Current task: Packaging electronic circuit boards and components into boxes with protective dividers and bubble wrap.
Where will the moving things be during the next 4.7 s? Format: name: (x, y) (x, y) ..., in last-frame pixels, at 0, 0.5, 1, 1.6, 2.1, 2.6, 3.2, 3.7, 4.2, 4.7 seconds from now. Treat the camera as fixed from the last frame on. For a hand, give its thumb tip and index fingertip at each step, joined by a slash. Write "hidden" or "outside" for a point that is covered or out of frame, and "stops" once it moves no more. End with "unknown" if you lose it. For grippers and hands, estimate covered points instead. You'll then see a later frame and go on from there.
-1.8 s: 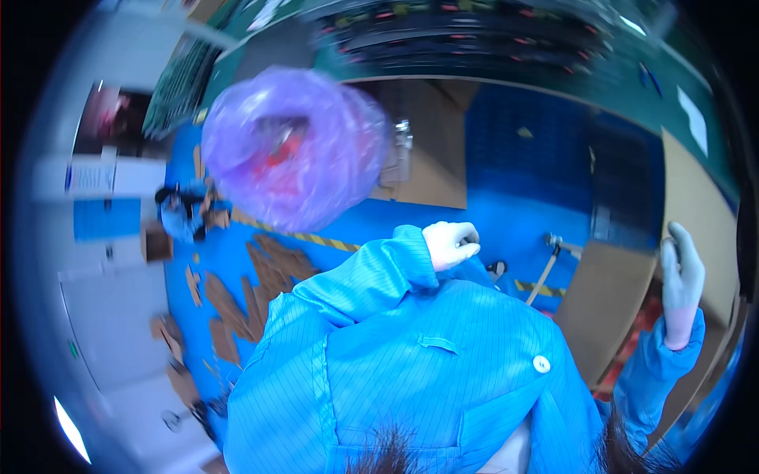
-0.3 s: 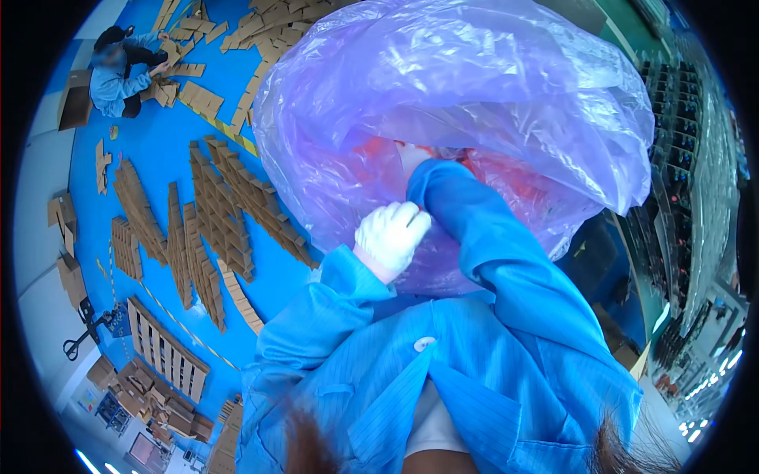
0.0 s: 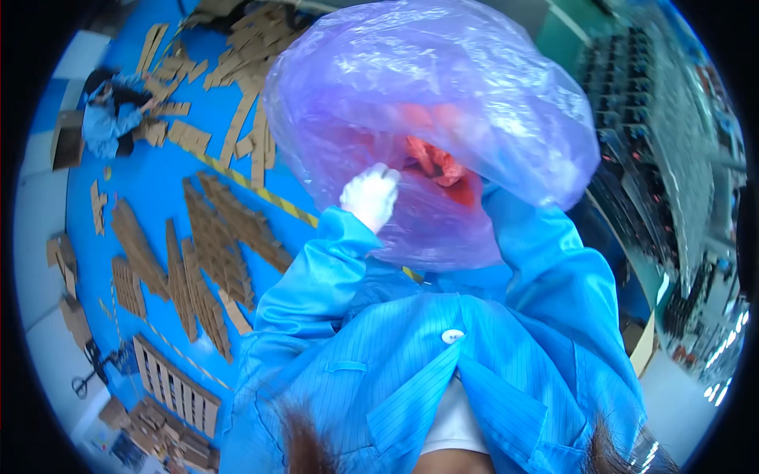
bunch of pink bubble wrap pieces: (436, 152) (511, 242) (604, 367) (596, 431) (595, 414) hidden hidden hidden hidden hidden
pink bubble wrap piece: hidden hidden hidden hidden (567, 443) (571, 429) (568, 429) (569, 431) (578, 429) (566, 433)
left hand: (389, 191)/(390, 181) (509, 242)/(514, 203) (589, 377)/(599, 359) (595, 435)/(602, 426) (586, 418)/(597, 412) (579, 424)/(579, 422) (572, 430)/(569, 426) (578, 421)/(578, 418) (575, 424)/(573, 421) (576, 421)/(579, 423)
right hand: (444, 159)/(426, 145) (528, 246)/(524, 224) (582, 395)/(599, 383) (571, 448)/(570, 442) (563, 447)/(561, 444) (557, 444)/(556, 441) (559, 438)/(557, 433) (560, 439)/(559, 435) (564, 436)/(564, 435) (558, 449)/(557, 452)

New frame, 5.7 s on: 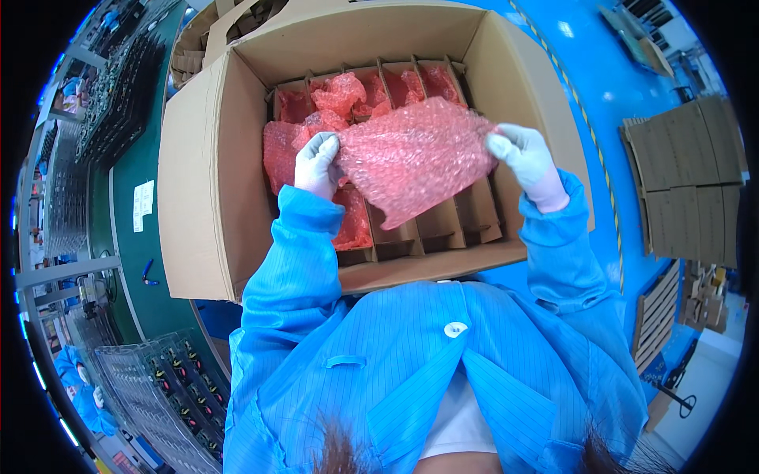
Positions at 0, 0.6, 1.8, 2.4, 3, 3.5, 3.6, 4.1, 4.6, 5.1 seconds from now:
pink bubble wrap piece: (415, 158) (437, 136) (468, 182) (468, 185) (462, 190) (461, 182) stops
pink bubble wrap piece: hidden (383, 138) (383, 138) (383, 138) (383, 138) (383, 138) (383, 138) (383, 138) (377, 140) (368, 140)
left hand: (328, 141)/(332, 134) (373, 158)/(374, 151) (436, 247)/(450, 220) (437, 247)/(455, 234) (443, 248)/(458, 235) (468, 237)/(469, 220) (470, 239)/(469, 224) (473, 229)/(466, 211) (420, 209)/(414, 201) (360, 142)/(341, 129)
right hand: (490, 139)/(485, 141) (470, 138)/(466, 129) (472, 215)/(467, 184) (469, 215)/(466, 188) (467, 198)/(472, 191) (498, 242)/(502, 235) (496, 240)/(499, 235) (473, 155)/(484, 154) (386, 141)/(408, 139) (383, 153)/(398, 151)

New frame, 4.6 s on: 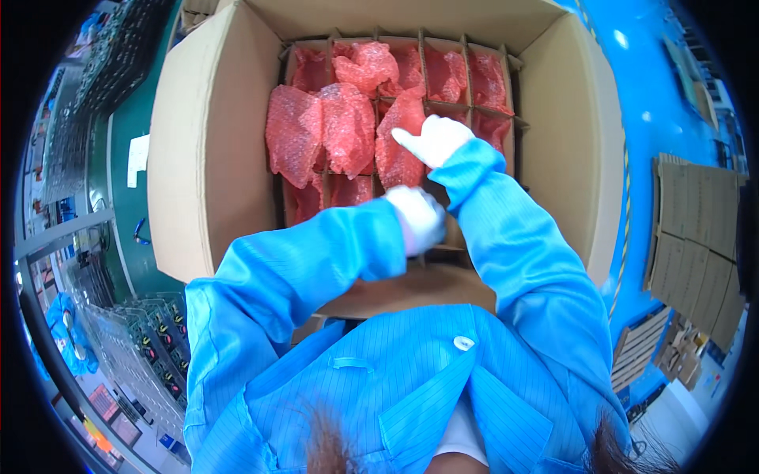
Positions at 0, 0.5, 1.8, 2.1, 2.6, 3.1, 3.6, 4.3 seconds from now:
pink bubble wrap piece: (400, 140) (388, 136) (449, 190) (445, 199) (445, 236) stops
pink bubble wrap piece: (346, 128) (346, 128) (346, 128) (340, 126) (432, 148) (442, 176) (418, 157) (447, 215)
left hand: (434, 222)/(429, 211) (380, 125)/(361, 104) (391, 205)/(387, 198) (336, 134)/(329, 125) (364, 172)/(359, 157) (400, 177)/(411, 153) (368, 139)/(372, 131) (402, 205)/(406, 192)
right hand: (412, 131)/(437, 131) (404, 144)/(422, 142) (416, 192)/(424, 187) (442, 218)/(443, 208) (456, 149)/(455, 133) (479, 157)/(475, 142) (467, 148)/(478, 135) (478, 136)/(491, 135)

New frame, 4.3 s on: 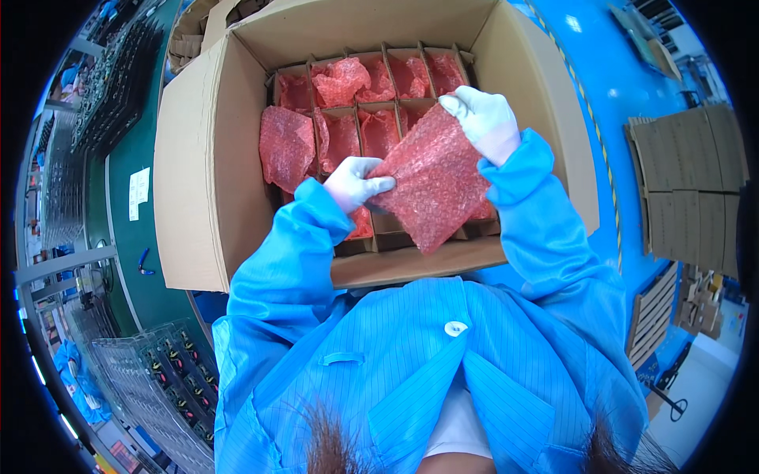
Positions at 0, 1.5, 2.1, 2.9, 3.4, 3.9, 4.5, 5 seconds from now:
pink bubble wrap piece: (432, 175) (396, 184) (392, 203) (392, 203) (392, 203) hidden hidden hidden
flat pink bubble wrap piece: (287, 146) (287, 146) (287, 146) (272, 132) (266, 101) (279, 462) outside outside
crumpled pink bubble wrap piece: (340, 81) (340, 81) (340, 81) (312, 70) (323, 41) (275, 408) outside outside
left hand: (392, 178)/(394, 172) (369, 238)/(363, 246) (371, 257)/(385, 232) (330, 152)/(310, 139) (268, 103)/(265, 100) (307, 418)/(273, 420) outside outside
right hand: (442, 106)/(455, 107) (376, 193)/(383, 187) (413, 158)/(413, 154) (335, 68)/(343, 61) (361, 57)/(365, 36) (333, 418)/(296, 437) (381, 459)/(366, 466) (346, 435)/(332, 431)

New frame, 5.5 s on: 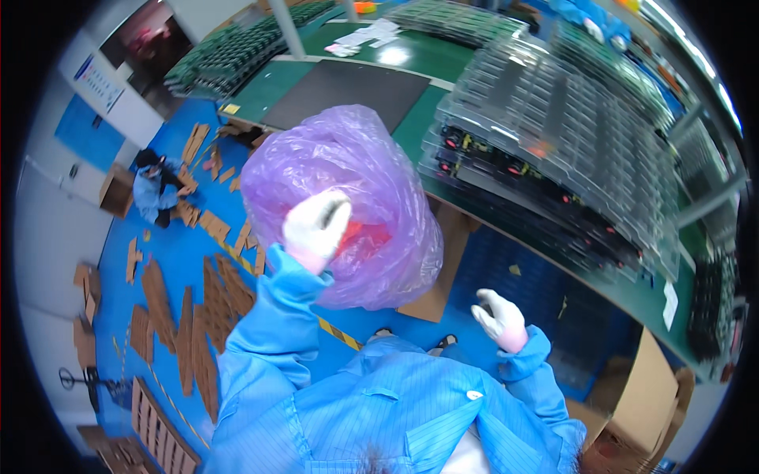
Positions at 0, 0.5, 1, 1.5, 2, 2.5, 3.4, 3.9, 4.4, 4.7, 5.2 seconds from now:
black foam sheet: (346, 95) (346, 95) (336, 94) (334, 83) outside hidden (701, 75) (683, 57) hidden hidden hidden
left hand: (341, 212)/(341, 202) (260, 122)/(258, 114) (284, 123)/(275, 119) (280, 118)/(272, 122) (289, 119)/(290, 122) (291, 85)/(293, 90) (224, 143)/(221, 137) (248, 179)/(245, 169) (425, 256)/(435, 236) (431, 348)/(435, 345) (434, 329)/(434, 325)
right hand: (475, 310)/(482, 291) (360, 109)/(375, 97) (406, 133)/(419, 140) (397, 91)/(400, 96) (353, 53)/(356, 44) unknown

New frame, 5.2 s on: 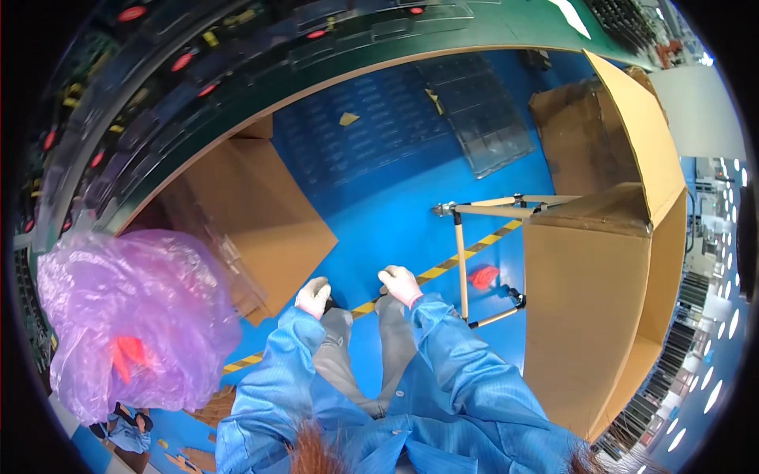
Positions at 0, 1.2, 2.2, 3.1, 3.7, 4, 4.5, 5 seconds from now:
clear plastic tray: (362, 128) (352, 141) (305, 312) outside outside outside hidden hidden
left hand: (328, 288)/(326, 280) (323, 198)/(318, 201) (343, 349)/(334, 332) outside (187, 470)/(173, 450) (170, 445)/(153, 427) (108, 427)/(86, 407) unknown
right hand: (383, 272)/(384, 277) (379, 251)/(376, 250) (424, 321)/(421, 315) (421, 371)/(402, 373) (396, 438)/(399, 426) (415, 452)/(422, 425) (512, 229)/(447, 144) unknown

